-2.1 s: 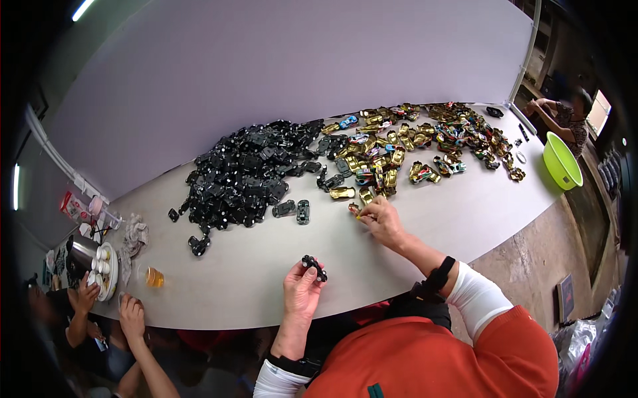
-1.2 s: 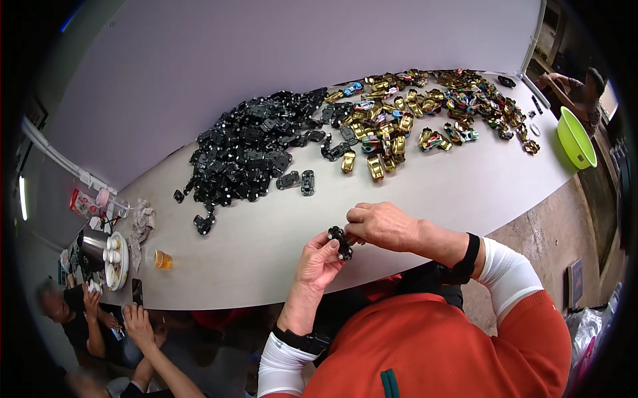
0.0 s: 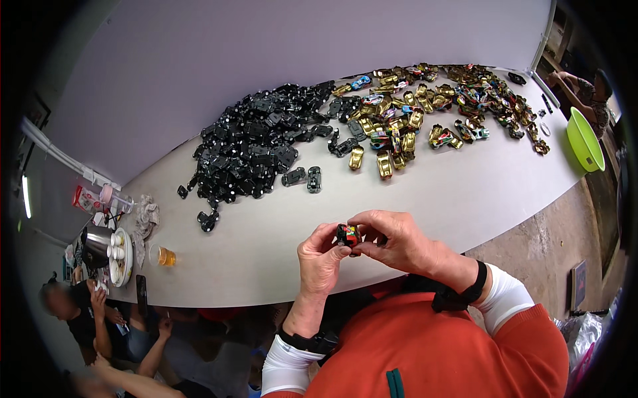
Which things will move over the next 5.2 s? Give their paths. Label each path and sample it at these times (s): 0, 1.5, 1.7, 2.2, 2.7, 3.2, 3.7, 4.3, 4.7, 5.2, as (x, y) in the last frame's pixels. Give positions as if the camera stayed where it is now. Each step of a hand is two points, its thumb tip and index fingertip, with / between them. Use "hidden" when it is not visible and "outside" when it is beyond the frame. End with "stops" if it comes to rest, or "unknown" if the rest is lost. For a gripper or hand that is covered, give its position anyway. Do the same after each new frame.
black toy car chassis: (343, 236) (340, 236) (347, 228) (344, 233) (332, 231) (340, 233) (343, 233) (352, 247) (371, 302) hidden
small black-handled screwdriver: (380, 239) (377, 231) (382, 223) (380, 231) (375, 242) (365, 236) (374, 223) (368, 237) (360, 235) (350, 233)
left hand: (351, 248)/(342, 225) (343, 230)/(332, 230) (336, 236)/(333, 219) (328, 233)/(334, 227) (325, 227)/(330, 225) (337, 229)/(339, 227) (343, 228)/(346, 223) (359, 248)/(362, 238) (373, 302)/(379, 299) (367, 312)/(364, 302)
right hand: (357, 247)/(353, 226) (359, 237)/(364, 239) (366, 229)/(369, 231) (362, 237)/(368, 240) (368, 232)/(364, 239) (363, 235)/(359, 239) (373, 226)/(362, 223) (369, 239)/(368, 244) (405, 207)/(399, 212) (326, 191)/(330, 188)

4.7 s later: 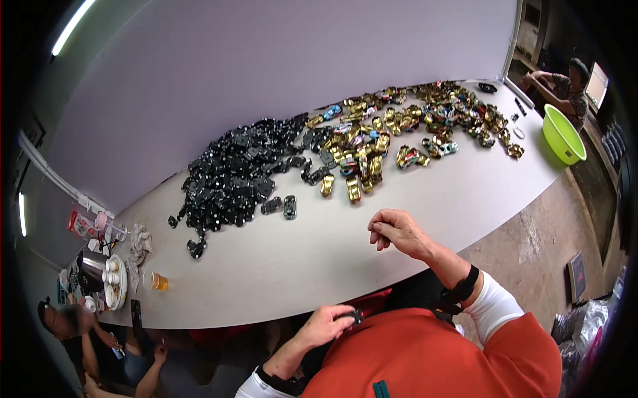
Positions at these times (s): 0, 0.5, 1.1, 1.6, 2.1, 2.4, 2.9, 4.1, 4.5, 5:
black toy car chassis: (290, 207) (290, 207) (295, 248) (295, 259) (303, 253) (309, 254) (343, 263) (325, 256) (305, 254) (315, 258)
gold toy car shell with yellow and black markings: (327, 185) (327, 185) (327, 185) (332, 185) (327, 234) (329, 236) (339, 243) (340, 251) (335, 241) (330, 246)
small black-handled screwdriver: (334, 255) (325, 253) (315, 251) (333, 240) (353, 227) (356, 235) hidden hidden (361, 231) (355, 246)
left hand: (353, 317)/(359, 314) (351, 328)/(348, 319) (294, 255)/(295, 245) (295, 259)/(298, 252) (295, 254)/(307, 244) (299, 256)/(312, 246) (353, 273)/(344, 254) (315, 259)/(323, 250) (300, 259)/(299, 241) (313, 262)/(314, 244)
right hand: (375, 226)/(369, 231) (303, 217)/(307, 213) (304, 262)/(304, 247) (338, 197)/(336, 192) (340, 220)/(339, 221) (348, 227)/(345, 229) (337, 227)/(343, 237) (338, 242)/(335, 250) (336, 236)/(329, 232) (335, 256)/(330, 241)

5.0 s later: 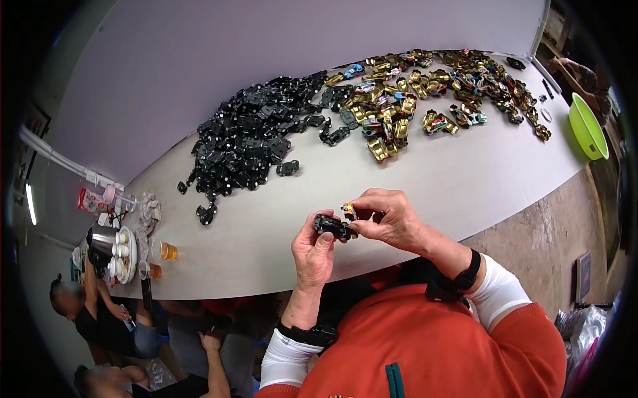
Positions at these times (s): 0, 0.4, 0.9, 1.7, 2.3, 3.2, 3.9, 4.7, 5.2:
black toy car chassis: (332, 227) (337, 227) (344, 234) (331, 213) (333, 206) (329, 205) (327, 220) (339, 219) (345, 234)
gold toy car shell with yellow and black markings: (350, 215) (341, 224) (339, 230) (333, 220) (334, 212) (336, 219) (333, 219) (329, 218) hidden
small black-handled screwdriver: (377, 216) (366, 227) hidden hidden (378, 215) hidden (353, 225) (355, 223) (362, 224)
left hand: (330, 232)/(331, 212) (342, 238)/(341, 220) (345, 243)/(345, 220) (330, 223)/(306, 199) (327, 216)/(312, 199) (310, 213)/(317, 195) (322, 216)/(321, 206) (335, 220)/(328, 209) (347, 230)/(353, 225)
right hand: (355, 226)/(349, 209) (350, 236)/(339, 212) (352, 240)/(337, 219) (359, 218)/(358, 214) (355, 217)/(361, 214) (358, 220)/(355, 214) (358, 226)/(351, 229) (356, 226)/(346, 226) (365, 223)/(359, 225)

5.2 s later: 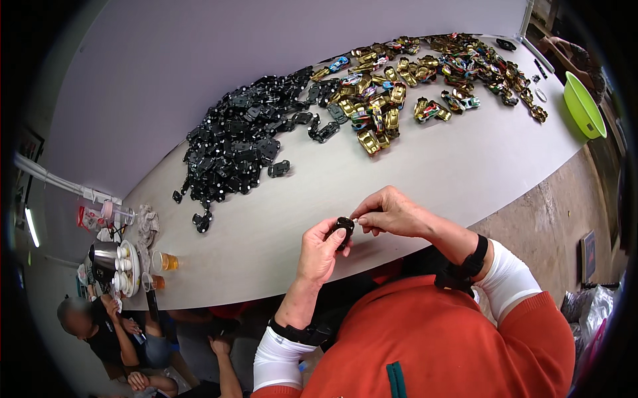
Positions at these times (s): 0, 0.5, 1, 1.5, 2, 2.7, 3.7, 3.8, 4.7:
black toy car chassis: (341, 232) (346, 231) (369, 293) hidden hidden hidden hidden hidden hidden
black toy car chassis: (279, 168) (279, 168) (279, 168) (279, 168) (293, 180) (328, 212) (306, 191) (306, 191) (322, 220)
gold toy car shell with red and yellow markings: hidden hidden hidden hidden (361, 188) (361, 167) (360, 173) (360, 174) (371, 174)
gold toy car shell: (369, 142) (369, 142) (369, 142) (365, 139) (367, 190) (348, 170) (320, 167) stops
small black-handled screwdriver: (358, 221) (382, 216) (403, 211) hidden hidden hidden hidden hidden hidden
left hand: (343, 228)/(349, 222) (352, 232)/(355, 227) (372, 286)/(376, 286) (341, 266)/(341, 249) (301, 181)/(298, 174) (331, 213)/(333, 202) (308, 196)/(308, 181) (306, 197)/(307, 183) (318, 225)/(325, 205)
right hand: (361, 220)/(355, 222) (360, 222)/(357, 221) (396, 194)/(393, 200) (369, 154)/(374, 144) (368, 178)/(371, 181) (362, 181)/(358, 162) (365, 181)/(366, 167) (366, 181)/(366, 167) (364, 186)/(376, 173)

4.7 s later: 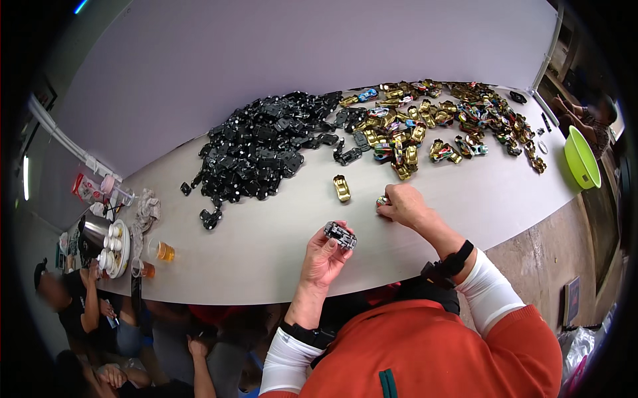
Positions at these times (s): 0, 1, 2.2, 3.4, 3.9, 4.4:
black toy car chassis: (340, 236) (351, 230) (350, 237) (337, 228) (343, 230) (328, 241)
gold toy car shell with red and yellow markings: (383, 202) (356, 229) (360, 236) hidden hidden hidden
small black-handled screwdriver: hidden (375, 230) hidden (361, 226) (360, 232) (374, 231)
left hand: (333, 241)/(341, 223) (353, 243)/(352, 228) (340, 231)/(337, 229) (331, 227)/(332, 225) (339, 229)/(338, 227) (332, 237)/(330, 234)
right hand: (376, 212)/(387, 202) (361, 243)/(358, 220) (366, 237)/(360, 237) (363, 230)/(357, 231) (361, 230)/(353, 228) (363, 232)/(357, 234)

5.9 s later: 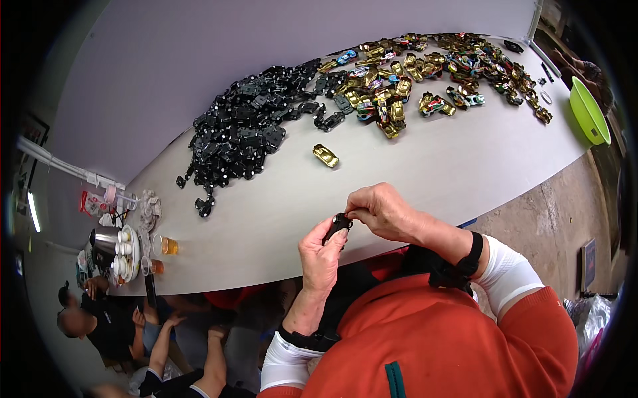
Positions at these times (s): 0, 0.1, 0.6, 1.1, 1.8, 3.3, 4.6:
gold toy car shell: (325, 155) (325, 155) (325, 155) (325, 155) (325, 155) (322, 154) (370, 174)
left hand: (345, 230)/(343, 215) (344, 230)/(343, 215) (345, 232)/(343, 219) (343, 234)/(342, 218) (343, 234)/(341, 218) (331, 260)/(334, 248) (309, 197)/(319, 184)
right hand: (350, 214)/(352, 213) (349, 214)/(351, 212) (353, 216)/(352, 215) (353, 219)/(352, 220) (352, 219)/(352, 222) (327, 167)/(337, 149) (381, 187)/(382, 172)

